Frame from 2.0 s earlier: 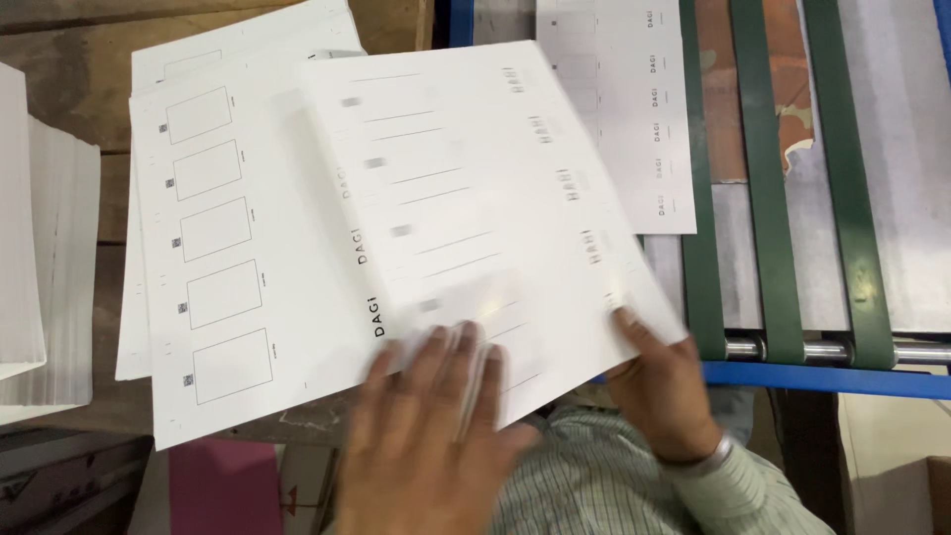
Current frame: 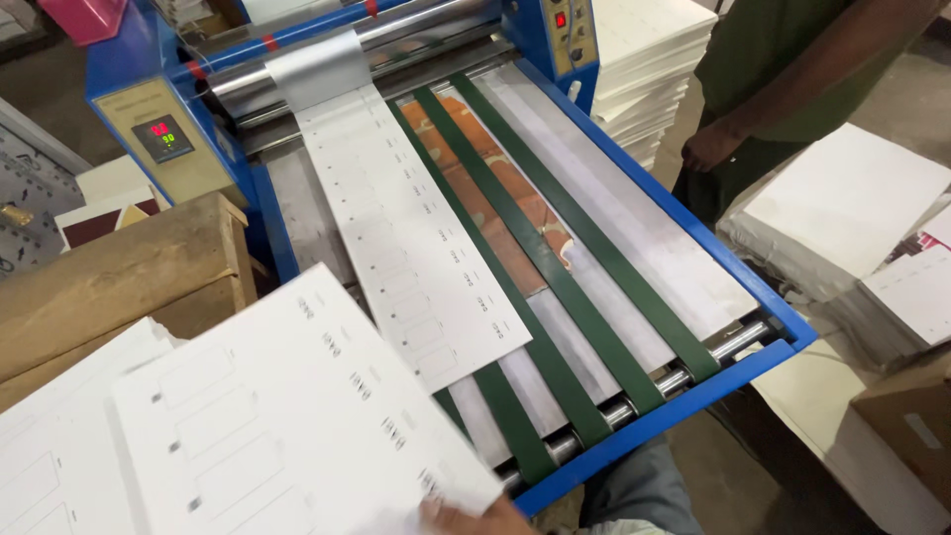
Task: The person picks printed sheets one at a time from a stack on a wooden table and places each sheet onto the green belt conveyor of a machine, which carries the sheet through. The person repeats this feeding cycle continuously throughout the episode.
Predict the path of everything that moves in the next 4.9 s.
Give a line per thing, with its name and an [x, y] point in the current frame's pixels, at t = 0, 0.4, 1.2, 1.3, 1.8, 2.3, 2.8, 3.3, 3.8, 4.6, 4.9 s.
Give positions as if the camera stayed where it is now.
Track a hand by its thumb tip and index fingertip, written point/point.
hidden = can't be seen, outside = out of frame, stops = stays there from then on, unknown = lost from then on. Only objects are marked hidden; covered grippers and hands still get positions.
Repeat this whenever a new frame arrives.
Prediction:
printed DAGI sheet: [297, 438] [548, 414] [525, 523] [525, 524] outside outside outside outside outside hidden hidden
printed DAGI sheet: [59, 453] [59, 453] outside outside hidden outside hidden hidden hidden hidden hidden
right hand: [453, 461]/[439, 447] [605, 451]/[602, 434] outside outside outside outside outside outside outside outside outside

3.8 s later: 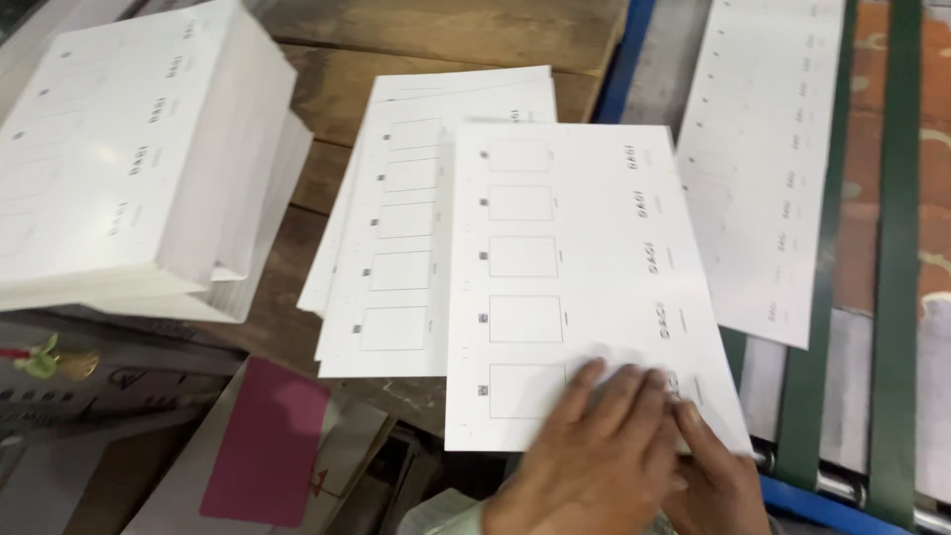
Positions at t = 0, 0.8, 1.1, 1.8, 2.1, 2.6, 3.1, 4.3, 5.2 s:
printed DAGI sheet: [580, 282] [753, 328] [752, 294] [729, 184] [729, 184] [729, 184] [729, 184] hidden hidden
printed DAGI sheet: [409, 245] [409, 245] [440, 243] [447, 237] [548, 256] [638, 320] [589, 258] [591, 169] [591, 169]
printed DAGI sheet: hidden hidden hidden hidden [367, 231] [367, 231] [328, 211] [577, 325] [526, 363]
printed DAGI sheet: hidden hidden hidden hidden hidden hidden hidden [225, 225] [123, 351]
left hand: [673, 474]/[654, 407] [538, 339]/[544, 312] [550, 364]/[544, 324] [528, 345]/[535, 301] [561, 423]/[543, 361] [362, 310]/[367, 263] [311, 292]/[326, 239] [266, 344]/[278, 312] [187, 461]/[202, 423]
right hand: [700, 412]/[670, 382] [787, 420]/[782, 412] [783, 379]/[774, 377] [694, 403]/[656, 367] [655, 354]/[640, 330] [658, 392]/[663, 386] [596, 324]/[595, 322] [586, 408]/[595, 393] [543, 503]/[582, 490]

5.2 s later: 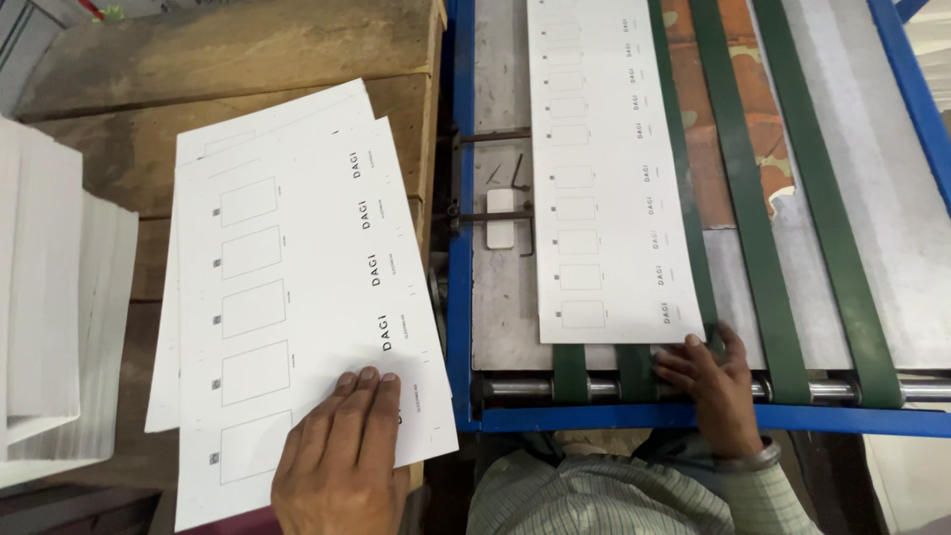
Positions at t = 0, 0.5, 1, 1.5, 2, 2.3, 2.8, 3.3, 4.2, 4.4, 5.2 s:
printed DAGI sheet: [305, 320] [365, 418] [651, 394] outside outside stops
printed DAGI sheet: hidden [201, 388] [201, 388] outside outside outside outside outside outside stops
left hand: [385, 434]/[390, 385] [481, 497]/[447, 413] outside/[373, 500] outside outside outside outside outside outside outside outside
right hand: [697, 340]/[711, 324] [598, 481]/[554, 439] [704, 418]/[690, 406] [693, 521]/[687, 499] outside/[664, 529] outside outside outside outside outside outside

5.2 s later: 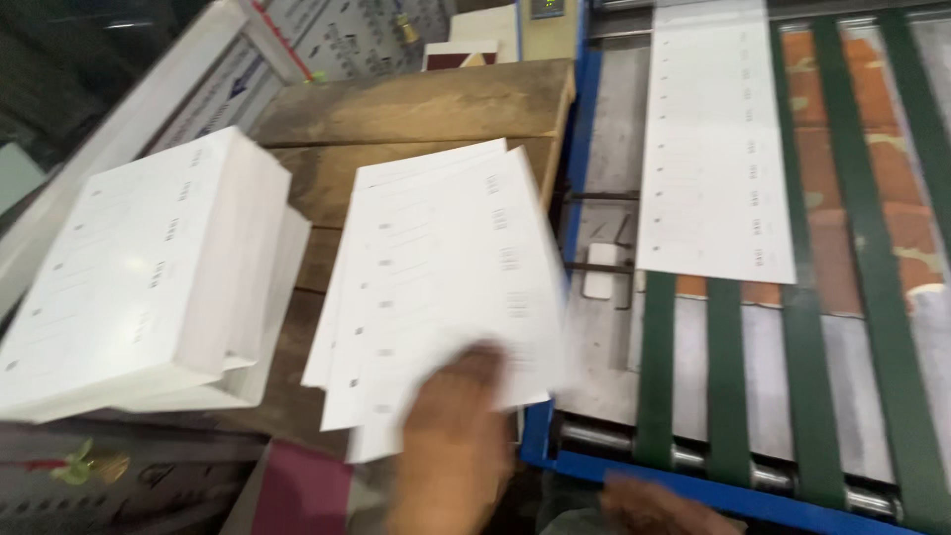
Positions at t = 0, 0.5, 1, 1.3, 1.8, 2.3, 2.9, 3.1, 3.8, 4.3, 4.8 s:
printed DAGI sheet: [446, 297] [744, 281] [691, 268] [683, 222] [683, 222] [683, 222] [683, 222] [683, 222] hidden hidden hidden
printed DAGI sheet: hidden [436, 297] [432, 313] [433, 312] [543, 296] [691, 313] [565, 187] stops
printed DAGI sheet: hidden hidden hidden hidden [389, 304] [389, 304] [396, 292] [418, 290] [667, 323] [621, 316] [594, 206]
printed DAGI sheet: hidden hidden hidden hidden hidden hidden hidden [331, 283] [331, 283] [369, 292] [382, 300]
left hand: [501, 420]/[505, 363] [513, 428]/[491, 379] [469, 424]/[471, 409] [469, 440]/[468, 401] [606, 489]/[583, 423] [470, 407]/[467, 384] [417, 405]/[424, 366] [459, 402]/[468, 359] [439, 393]/[438, 359] [427, 405]/[421, 376] [398, 388]/[411, 351]
right hand: [642, 489]/[617, 465] [767, 364]/[773, 349] [739, 341]/[744, 334] [731, 343]/[723, 337] [636, 409]/[629, 382] [759, 399]/[757, 400] [707, 384]/[696, 378] [645, 406]/[621, 383] [727, 408]/[730, 398] [684, 399]/[683, 396] [641, 420]/[625, 404]

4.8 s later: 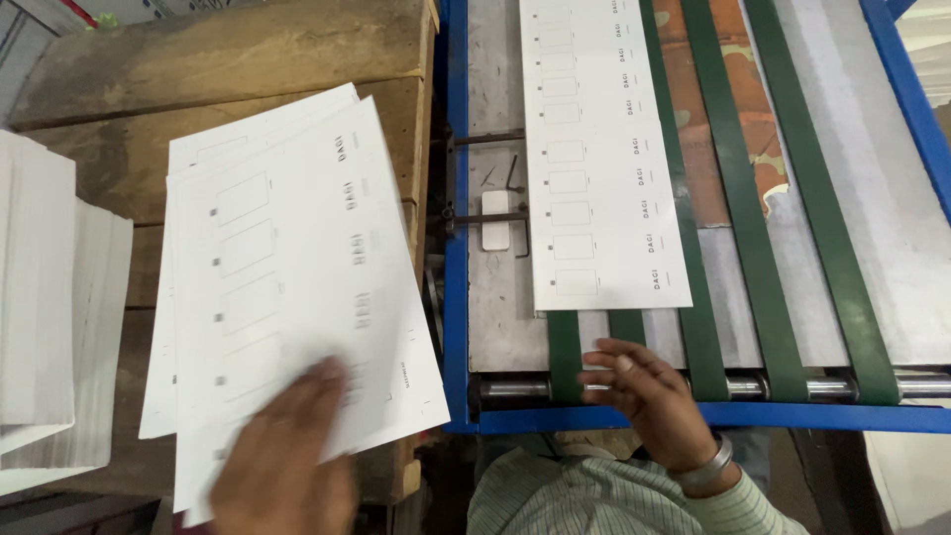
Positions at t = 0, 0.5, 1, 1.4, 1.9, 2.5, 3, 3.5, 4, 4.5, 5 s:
printed DAGI sheet: [290, 312] [538, 249] [618, 296] [605, 265] [601, 120] [601, 120] [601, 120] [601, 120] [601, 120] hidden hidden
printed DAGI sheet: hidden [291, 301] [291, 301] [301, 310] [411, 313] [633, 268] [616, 298] [567, 141] stops
printed DAGI sheet: hidden hidden hidden hidden [234, 323] [234, 323] [297, 304] [305, 320] [473, 303] [628, 283] [613, 291]
printed DAGI sheet: hidden hidden hidden hidden hidden hidden hidden hidden [262, 324] [262, 324] [301, 318]
left hand: [345, 421]/[350, 366] [450, 429]/[423, 377] [409, 425]/[391, 375] [407, 441]/[398, 391] [509, 433]/[485, 380] [403, 407]/[389, 372] [406, 423]/[382, 378] [383, 435]/[376, 381] [589, 459]/[549, 402] [416, 408]/[413, 368] [397, 424]/[397, 369]
right hand: [625, 361]/[601, 348] [639, 317]/[632, 303] [681, 366]/[679, 356] [659, 333]/[651, 324] [584, 420]/[555, 383] [683, 337]/[678, 327] [666, 373]/[664, 361] [658, 354]/[637, 350] [594, 385]/[568, 360] [699, 351]/[698, 335] [673, 361]/[671, 350]

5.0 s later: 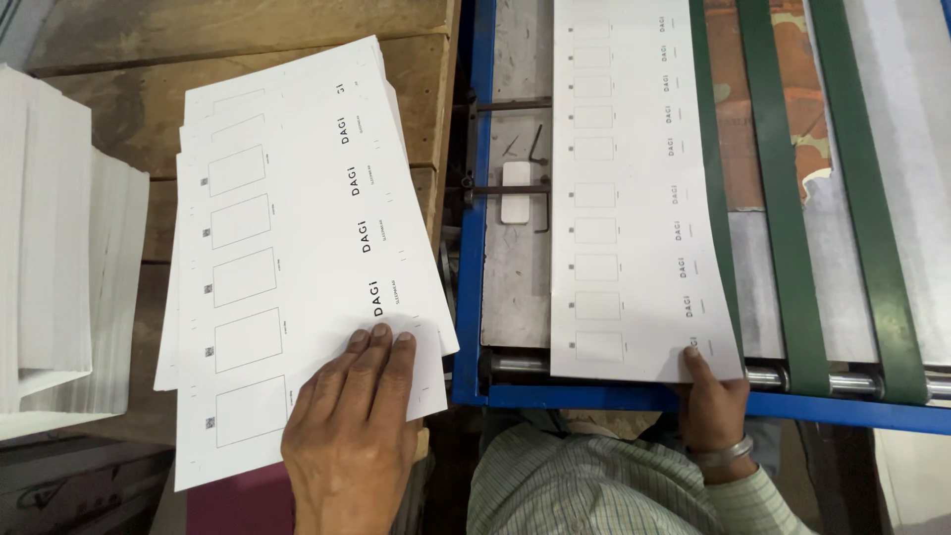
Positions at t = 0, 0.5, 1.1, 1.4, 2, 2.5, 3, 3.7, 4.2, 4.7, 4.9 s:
printed DAGI sheet: [639, 272] [531, 142] [531, 142] [531, 142] [531, 142] [531, 142] hidden hidden hidden hidden hidden
printed DAGI sheet: [302, 282] [267, 272] [547, 218] [636, 266] [621, 260] [623, 207] [636, 39] [636, 39] [636, 39] [636, 39] hidden
printed DAGI sheet: hidden hidden [260, 239] [260, 239] [276, 251] [281, 250] [271, 244] [674, 240] [642, 224] [669, 147] [669, 147]
printed DAGI sheet: hidden hidden hidden hidden hidden hidden hidden [289, 240] [293, 260] [406, 253] [482, 249]
left hand: [399, 398]/[401, 342] [366, 400]/[368, 334] [420, 361]/[393, 315] [376, 372]/[375, 332] [389, 382]/[376, 343] [398, 385]/[382, 344] [370, 366]/[375, 323] [380, 373]/[376, 334] [388, 393]/[384, 348] [520, 403]/[508, 346] [591, 439]/[560, 378]
right hand: [690, 349]/[689, 338] [634, 364]/[606, 353] [667, 309]/[664, 281] [722, 348]/[744, 316] [692, 345]/[728, 320] [626, 278]/[663, 234] [602, 327]/[575, 291] [722, 321]/[720, 306] [693, 302]/[684, 293] [626, 382]/[579, 354] [628, 346]/[602, 324]

